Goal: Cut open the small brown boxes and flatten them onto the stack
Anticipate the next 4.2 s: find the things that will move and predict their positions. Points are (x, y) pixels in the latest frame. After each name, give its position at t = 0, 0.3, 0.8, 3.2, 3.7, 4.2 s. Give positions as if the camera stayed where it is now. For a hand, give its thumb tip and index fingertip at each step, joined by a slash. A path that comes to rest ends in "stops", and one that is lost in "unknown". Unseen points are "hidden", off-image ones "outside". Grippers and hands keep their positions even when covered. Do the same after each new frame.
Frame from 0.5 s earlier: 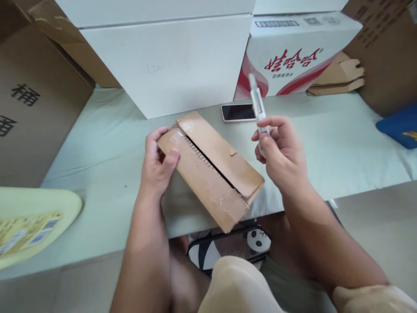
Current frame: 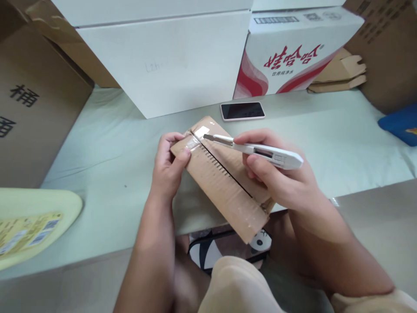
small brown cardboard box: (222, 181) (221, 180) (220, 182) (177, 163) (198, 165) (196, 139)
white utility knife: (261, 152) (261, 152) (240, 158) hidden hidden hidden
right hand: (242, 157)/(229, 147) (243, 158)/(231, 144) (233, 167)/(218, 151) (244, 169)/(223, 156) (249, 171)/(235, 140) (233, 163)/(235, 148)

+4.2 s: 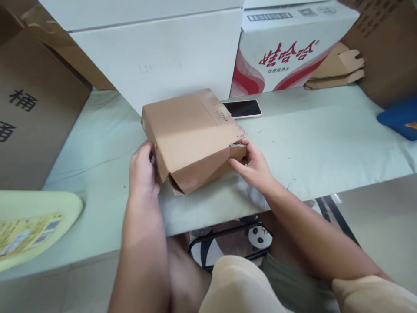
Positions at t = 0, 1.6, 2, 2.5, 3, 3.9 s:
small brown cardboard box: (192, 139) (185, 161) (174, 142) (184, 138) (192, 139) outside
left hand: (154, 142)/(157, 147) (119, 141)/(129, 152) (111, 140)/(118, 133) (149, 145)/(142, 141) (141, 146)/(148, 144) (199, 165)/(195, 154)
right hand: (229, 161)/(231, 147) (244, 146)/(249, 155) (244, 142)/(245, 139) (244, 139)/(241, 145) (237, 147)/(231, 147) outside

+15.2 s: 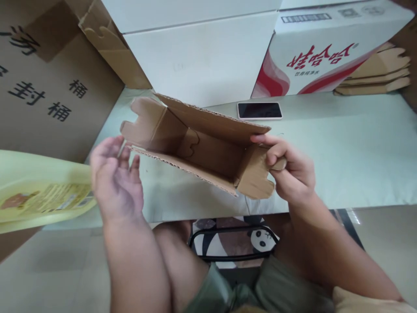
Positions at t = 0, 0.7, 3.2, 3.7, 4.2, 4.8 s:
small brown cardboard box: (202, 146) (211, 155) (197, 171) (199, 171) (205, 171) (217, 176)
left hand: (115, 157)/(108, 141) (174, 153)/(154, 131) (182, 159)/(178, 140) (185, 158)/(180, 140) (185, 155)/(183, 137) (187, 162)/(192, 143)
right hand: (266, 159)/(268, 171) (255, 161)/(242, 152) unknown

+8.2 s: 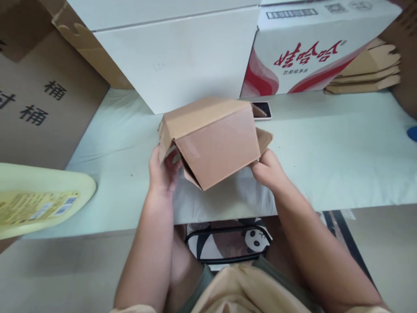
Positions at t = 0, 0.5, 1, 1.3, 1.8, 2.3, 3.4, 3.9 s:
small brown cardboard box: (212, 141) (211, 143) (209, 138) (209, 138) (213, 149) (203, 152) (298, 56) outside
left hand: (165, 141)/(166, 142) (164, 144)/(159, 153) (149, 148)/(170, 138) (156, 145)/(169, 137) unknown
right hand: (244, 159)/(237, 147) (249, 150)/(240, 152) (237, 153)/(243, 138) (240, 152)/(244, 143) (264, 138)/(261, 147) (254, 143)/(254, 141) (326, 119)/(292, 130) outside

